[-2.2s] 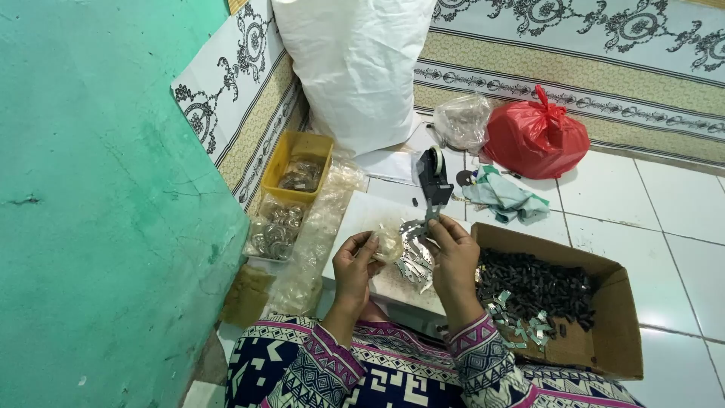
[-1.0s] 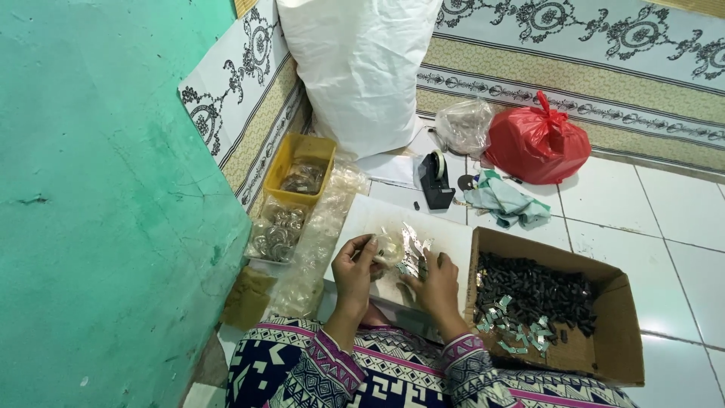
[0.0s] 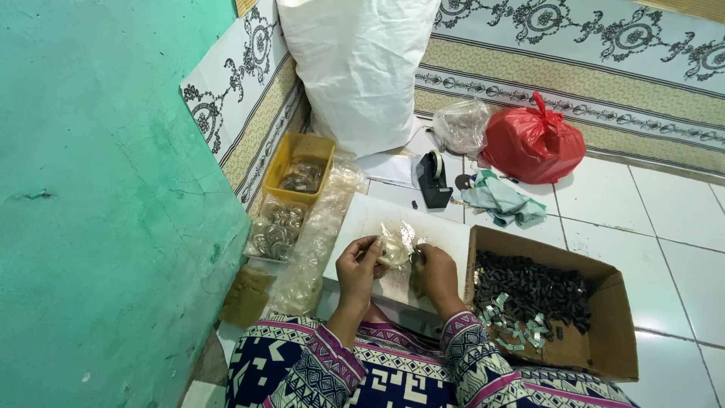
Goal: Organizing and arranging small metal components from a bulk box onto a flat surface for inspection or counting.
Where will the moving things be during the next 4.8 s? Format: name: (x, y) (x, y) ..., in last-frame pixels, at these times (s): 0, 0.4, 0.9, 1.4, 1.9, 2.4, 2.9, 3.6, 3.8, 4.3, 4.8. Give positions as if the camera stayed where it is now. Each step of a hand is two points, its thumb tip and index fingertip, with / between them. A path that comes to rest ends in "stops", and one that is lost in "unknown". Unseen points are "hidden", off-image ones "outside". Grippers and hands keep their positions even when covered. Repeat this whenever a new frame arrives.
small clear plastic bag: (392, 252) (393, 253) (388, 261) (387, 263) (385, 265) (361, 254) (358, 252) (389, 254) (403, 262) stops
bunch of flat metal pieces: (416, 257) (434, 241) (396, 246) (389, 252) hidden hidden hidden hidden hidden hidden hidden
left hand: (380, 242)/(379, 242) (383, 242)/(381, 242) (383, 243)/(383, 243) (381, 244)/(380, 243) (389, 249)/(387, 246) (347, 232)/(345, 228) (342, 230)/(339, 226) (384, 241)/(378, 232) (402, 251)/(397, 241) stops
right hand: (419, 263)/(418, 250) (432, 241)/(443, 226) (397, 251)/(405, 234) (393, 258)/(393, 250) (391, 271)/(386, 261) (433, 298)/(436, 267) (385, 269)/(378, 249) (405, 262)/(401, 254) (402, 266)/(407, 260) (407, 262)/(414, 252) (425, 246)/(432, 234)

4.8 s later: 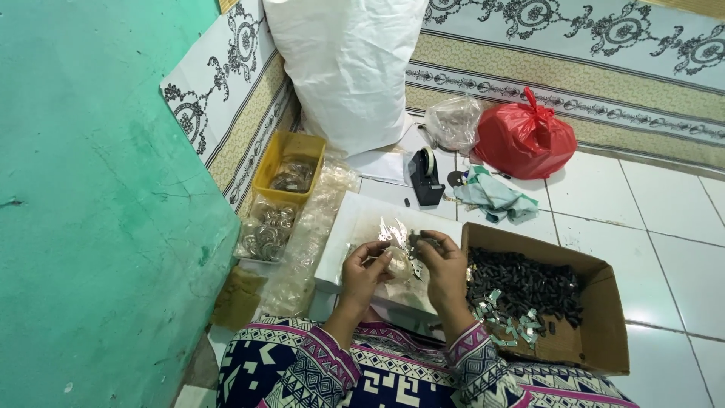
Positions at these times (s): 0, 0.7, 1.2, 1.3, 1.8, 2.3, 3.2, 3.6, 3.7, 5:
small clear plastic bag: (395, 264) (374, 258) (347, 250) (347, 251) (349, 248) (354, 250) (383, 250) (392, 252) (392, 253) (385, 253)
bunch of flat metal pieces: hidden (390, 236) (390, 236) (390, 236) (375, 238) (387, 248) (402, 253) hidden hidden (391, 234)
left hand: (391, 253)/(387, 244) (363, 239)/(361, 231) (325, 230)/(323, 227) (325, 231)/(321, 227) (325, 229)/(322, 224) (335, 230)/(333, 225) (374, 243)/(367, 230) (391, 251)/(382, 235) (391, 250)/(381, 234) (386, 243)/(374, 228)
right hand: (415, 244)/(422, 231) (403, 254)/(402, 236) (402, 270)/(401, 253) (398, 263)/(397, 247) (364, 266)/(367, 236) (400, 257)/(392, 250) (404, 265)/(397, 256) (395, 263)/(394, 247) (395, 264)/(396, 248) (389, 242)/(397, 234)

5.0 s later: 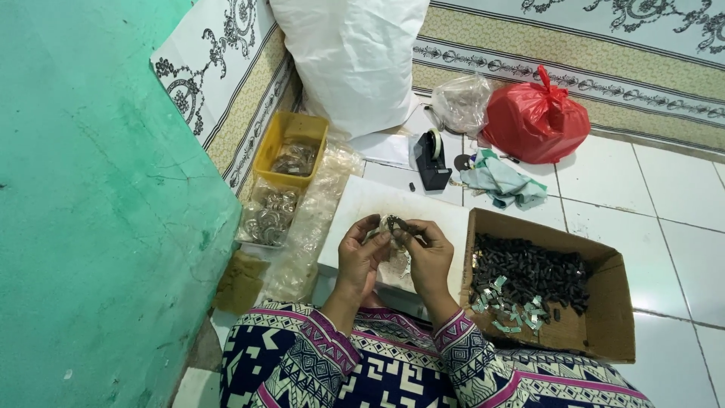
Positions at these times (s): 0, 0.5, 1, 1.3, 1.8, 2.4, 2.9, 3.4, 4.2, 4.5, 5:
small clear plastic bag: (389, 244) (386, 241) (379, 232) (354, 231) (368, 233) (378, 234) (385, 237) (384, 238) (372, 235) (352, 233) (373, 237)
bunch of flat metal pieces: hidden hidden (400, 242) (400, 242) (402, 243) (405, 244) (402, 243) (411, 221) hidden hidden hidden
bunch of flat metal pieces: hidden hidden hidden hidden hidden hidden hidden (403, 252) (403, 252) (395, 255) (415, 274)
left hand: (389, 233)/(378, 217) (387, 234)/(377, 218) (370, 225)/(361, 211) (331, 216)/(324, 207) (351, 224)/(344, 210) (360, 229)/(353, 215) (372, 230)/(363, 215) (374, 231)/(365, 217) (366, 227)/(356, 210) (332, 218)/(323, 208) (343, 225)/(337, 213)
right hand: (393, 232)/(401, 224) (393, 241)/(398, 227) (410, 241)/(415, 227) (407, 272)/(413, 245) (387, 252)/(382, 233) (408, 258)/(402, 242) (407, 250)/(406, 241) (406, 216)/(414, 211) (392, 230)/(393, 220) (394, 268)/(388, 243) (416, 304)/(408, 274)

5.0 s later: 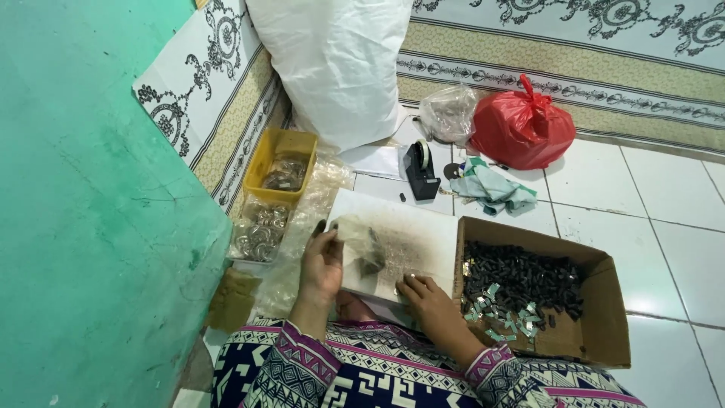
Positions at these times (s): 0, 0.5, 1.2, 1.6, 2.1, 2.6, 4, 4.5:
small clear plastic bag: (361, 246) (356, 250) (384, 253) (382, 251) (388, 251) (392, 245) (386, 262) (388, 256)
bunch of flat metal pieces: (406, 281) (414, 293) (396, 253) (387, 245) hidden hidden hidden hidden
left hand: (332, 235)/(326, 224) (343, 245)/(343, 231) (381, 252)/(369, 231) (385, 252)/(372, 231) (388, 259)/(378, 234) (394, 276)/(383, 251) (384, 255)/(366, 242) (380, 253)/(373, 231)
right hand: (408, 310)/(398, 281) (419, 301)/(410, 295) (411, 257)/(400, 248) (395, 257)/(389, 241) (388, 252)/(392, 221) (418, 222)/(417, 210) (377, 242)/(388, 235) (388, 202)/(397, 169)

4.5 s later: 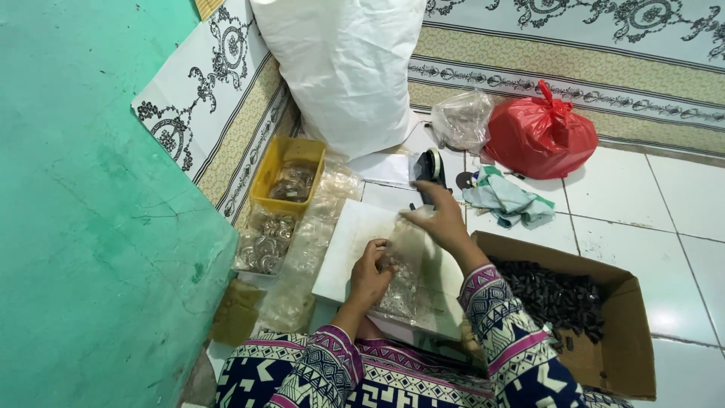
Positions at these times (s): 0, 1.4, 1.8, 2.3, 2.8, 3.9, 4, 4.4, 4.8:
small clear plastic bag: (402, 272) (399, 279) (398, 283) (398, 290) (395, 284) (404, 245) stops
left hand: (394, 269)/(387, 246) (377, 248)/(394, 249) (391, 249)/(382, 231) (374, 269)/(385, 266) (387, 303)/(385, 268) (400, 266)/(396, 233) stops
right hand: (403, 216)/(412, 182) (427, 244)/(418, 233) (411, 257)/(417, 246) (420, 287)/(409, 275) (387, 311)/(398, 271) (434, 209)/(431, 207) (450, 185)/(450, 185) (448, 181)/(447, 184) (450, 185)/(452, 193)

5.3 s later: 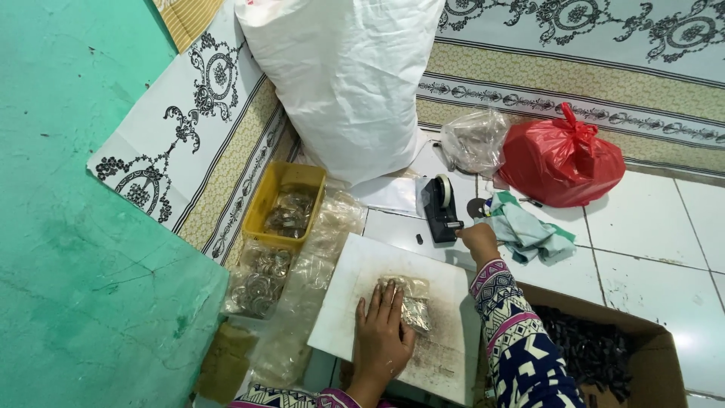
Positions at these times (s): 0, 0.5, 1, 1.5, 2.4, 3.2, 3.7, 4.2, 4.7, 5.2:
small clear plastic bag: (408, 303) (408, 306) (402, 308) (398, 308) (405, 315) (415, 312) (405, 310) (334, 269) (285, 210) (277, 191)
strip of clear tape: (454, 228) (454, 230) (400, 300) (397, 299) hidden hidden hidden hidden hidden hidden
left hand: (403, 326)/(398, 289) (405, 327)/(400, 291) (399, 327)/(391, 294) (399, 328)/(391, 294) (390, 325)/(384, 298) (394, 307)/(381, 301) (375, 298)/(375, 293) (321, 266)/(312, 259) (262, 218)/(253, 215) (265, 205)/(256, 197)
right hand: (458, 233)/(469, 238) (450, 234)/(453, 240) (407, 302)/(404, 302) (402, 306)/(403, 301) (400, 298)/(417, 290) (429, 300)/(449, 295) (416, 306)/(423, 294) (353, 274)/(354, 259) (304, 215)/(309, 206) (309, 214)/(309, 197)

